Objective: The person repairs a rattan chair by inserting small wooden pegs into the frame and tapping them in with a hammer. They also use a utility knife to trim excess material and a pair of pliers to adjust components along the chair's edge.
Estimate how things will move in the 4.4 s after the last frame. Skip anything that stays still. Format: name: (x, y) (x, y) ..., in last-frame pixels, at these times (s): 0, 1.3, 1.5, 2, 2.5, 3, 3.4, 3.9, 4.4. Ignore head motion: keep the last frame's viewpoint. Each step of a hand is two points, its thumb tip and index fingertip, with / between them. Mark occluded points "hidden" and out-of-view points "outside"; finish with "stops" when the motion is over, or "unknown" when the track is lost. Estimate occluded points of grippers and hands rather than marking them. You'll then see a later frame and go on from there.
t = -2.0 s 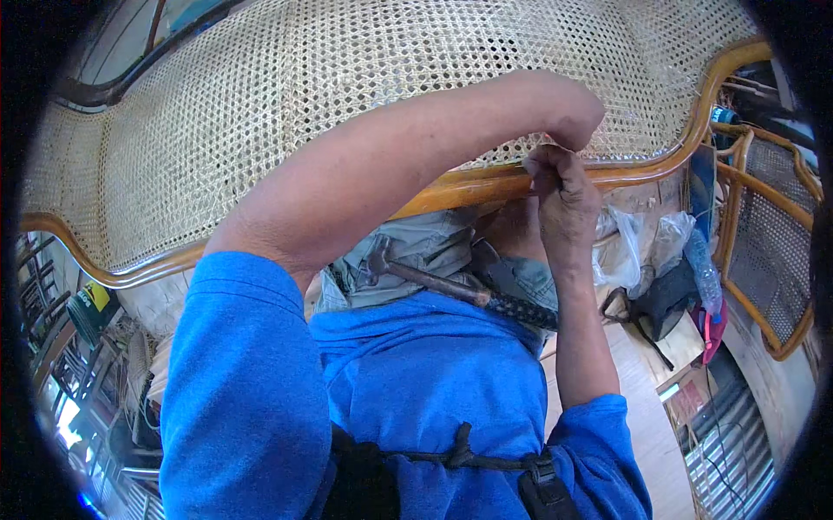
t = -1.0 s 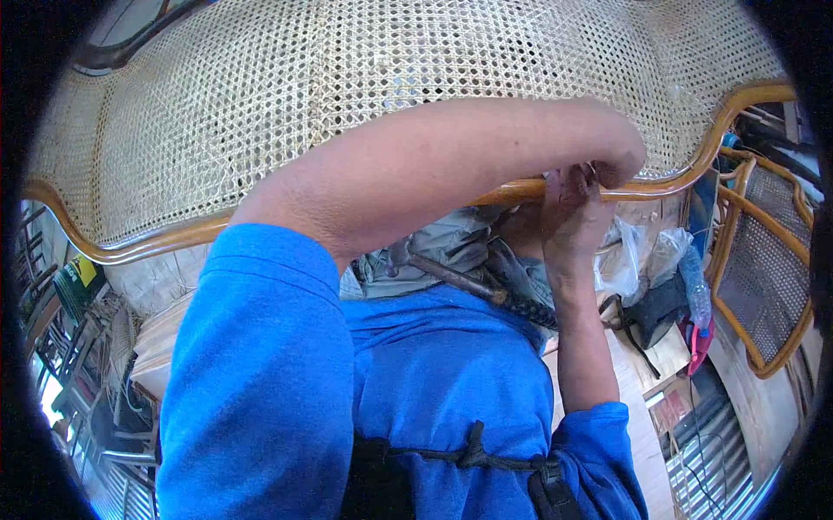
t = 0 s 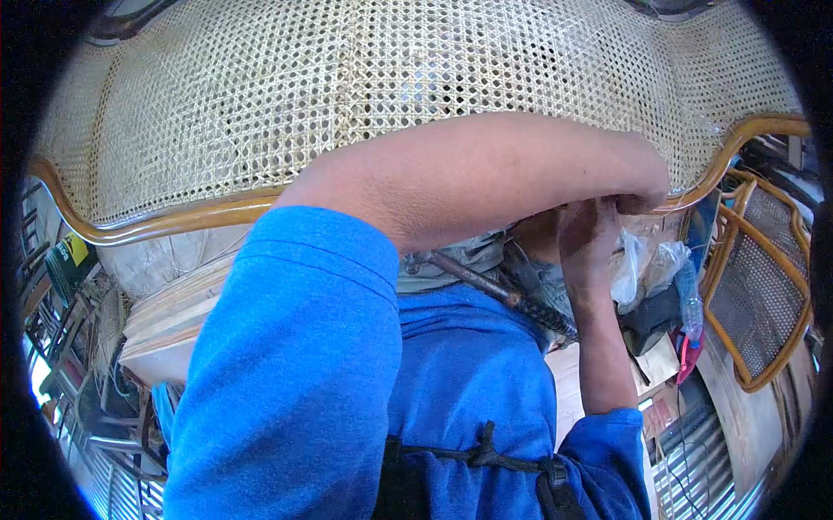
hammer with black wrapped grip: (495, 289) (494, 292) (507, 289) (611, 253) (604, 253) (563, 259) (490, 288) stops
bunch of small wooden pegs: hidden hidden hidden hidden hidden hidden (580, 190) (573, 189) (577, 207)
left hand: (622, 203)/(625, 199) (601, 177)/(592, 158) (597, 176)/(591, 160) (596, 181)/(589, 163) (599, 183)/(590, 163) (634, 175)/(599, 148) (560, 88)/(638, 170) (538, 90)/(627, 163) (551, 103)/(630, 185)
right hand: (586, 190)/(586, 165) (500, 303)/(506, 277) (519, 307)/(521, 289) (608, 265)/(607, 264) (597, 267)/(601, 260) (559, 274)/(570, 264) (602, 251)/(604, 243) (601, 228)/(615, 215) (605, 210)/(614, 198)

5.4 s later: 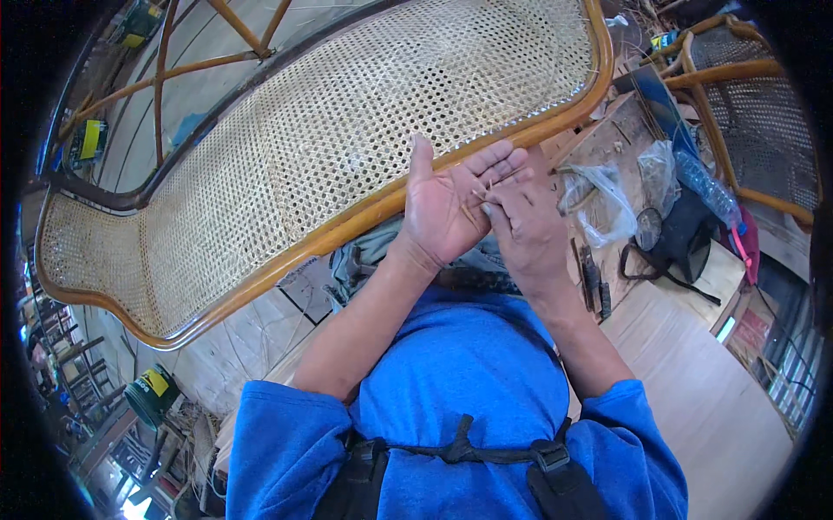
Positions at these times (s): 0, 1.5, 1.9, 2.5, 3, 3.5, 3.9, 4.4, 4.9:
hammer with black wrapped grip: (469, 279) (469, 279) (469, 279) (469, 279) (469, 279) (469, 279) (469, 279) (469, 279) (452, 285)
left hand: (415, 136)/(511, 149) (515, 220)/(513, 217) (484, 119)/(466, 131) (480, 130)/(474, 124) (490, 131)/(481, 129) (509, 135)/(502, 136) (515, 133)/(506, 135) (522, 145)/(510, 149) (504, 138)/(497, 134)
right hand: (495, 205)/(495, 195) (523, 209)/(518, 203) (528, 168)/(528, 153) (484, 150)/(472, 139) (476, 154)/(464, 144) (463, 151)/(460, 140) (480, 158)/(468, 149) (488, 164)/(466, 151) (460, 243)/(462, 223)

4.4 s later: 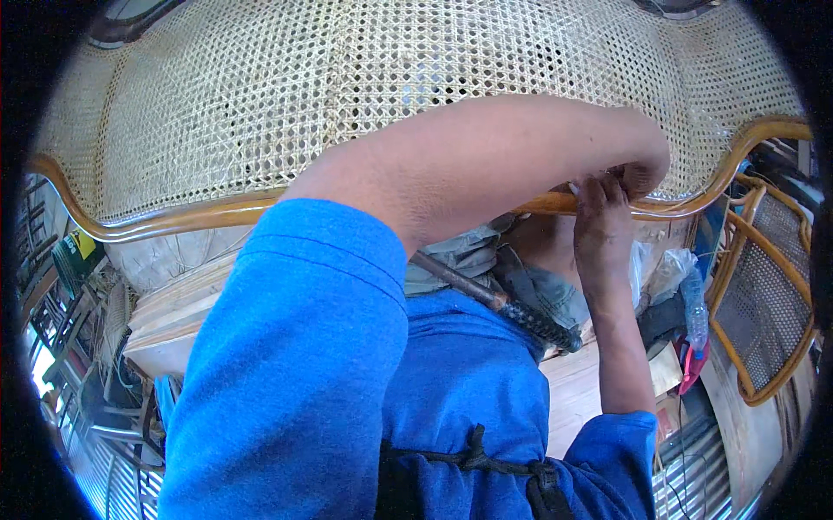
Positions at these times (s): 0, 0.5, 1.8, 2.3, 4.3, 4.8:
hammer with black wrapped grip: (488, 296) (479, 292) (592, 269) (476, 306) (487, 296) (487, 296)
left hand: (611, 196)/(598, 191) (604, 182)/(600, 172) (604, 192)/(601, 179) (626, 60)/(648, 141) (616, 171)/(605, 156) (624, 214)/(613, 202)
right hand: (584, 203)/(575, 177) (520, 267)/(531, 246) (583, 280)/(588, 277) (514, 302)/(523, 284) (618, 200)/(620, 190) (641, 218)/(641, 208)

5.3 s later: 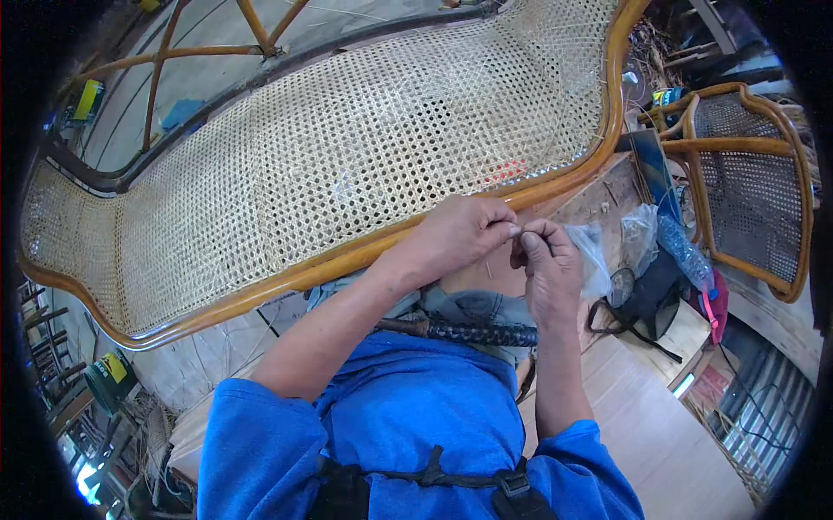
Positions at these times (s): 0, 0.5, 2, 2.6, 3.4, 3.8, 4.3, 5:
hammer with black wrapped grip: (424, 328) (424, 328) (424, 328) (424, 328) (424, 328) (440, 328) (517, 263) (501, 268)
left hand: (516, 235)/(508, 230) (492, 182)/(484, 178) (498, 176)/(499, 172) (508, 188)/(513, 184) (503, 184)/(501, 178) (502, 182)/(495, 177) (505, 185)/(497, 176) (504, 192)/(498, 178)
right hand: (528, 233)/(526, 228) (520, 226)/(519, 221) (471, 201)/(471, 193) (475, 207)/(468, 194) (464, 207)/(465, 199) (449, 349)/(455, 324) (517, 285)/(527, 285) (504, 288)/(512, 274)

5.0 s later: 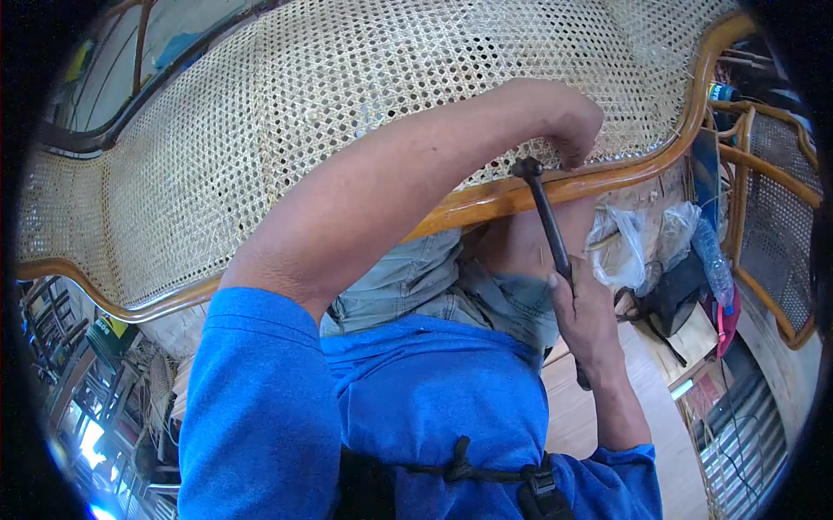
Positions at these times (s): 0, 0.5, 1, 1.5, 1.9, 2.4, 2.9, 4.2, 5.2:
hammer with black wrapped grip: (562, 264) (461, 312) stops
black loop-handled shears: hidden hidden (554, 350) (554, 350) (554, 350) (554, 350) (550, 345) (582, 361) (568, 274)
left hand: (567, 166)/(560, 146) (572, 174)/(560, 157) (607, 143)/(602, 134) (683, 185)/(663, 172) (600, 225)/(599, 253) (592, 263)/(576, 283) (546, 161)/(528, 151) (563, 162)/(542, 164) (572, 173)/(564, 153)
right hand: (553, 278)/(562, 260) (457, 327)/(462, 298) (579, 285)/(582, 274) (631, 278)/(626, 267) (626, 284)/(622, 275) (613, 294)/(611, 283) (565, 313)/(570, 314) (583, 356)/(567, 339) (530, 220)/(543, 244)

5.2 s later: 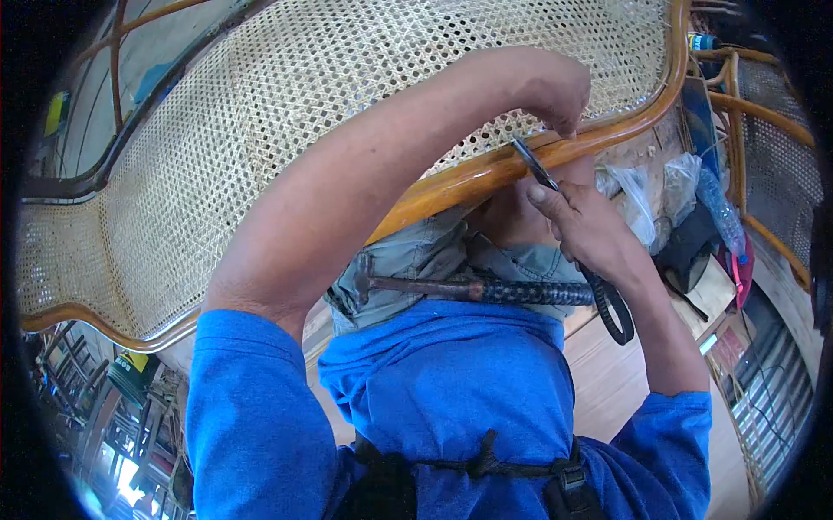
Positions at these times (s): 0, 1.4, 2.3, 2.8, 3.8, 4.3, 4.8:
black loop-handled shears: (575, 237) (624, 278) (577, 311) stops
long thin rattan strip: hidden (652, 133) (575, 175) (539, 154) (658, 151) (688, 41) (678, 33)
left hand: (565, 136)/(553, 118) (607, 199)/(592, 193) (426, 201)/(415, 202) (271, 184)/(268, 194) (514, 203)/(492, 202) (494, 191)/(485, 151) (488, 192)/(489, 153)
right hand: (529, 188)/(546, 212) (606, 263)/(618, 242) (641, 178)/(638, 175) (666, 177)/(666, 175) (532, 205)/(531, 198) (540, 132)/(540, 127) (536, 137)/(536, 131)

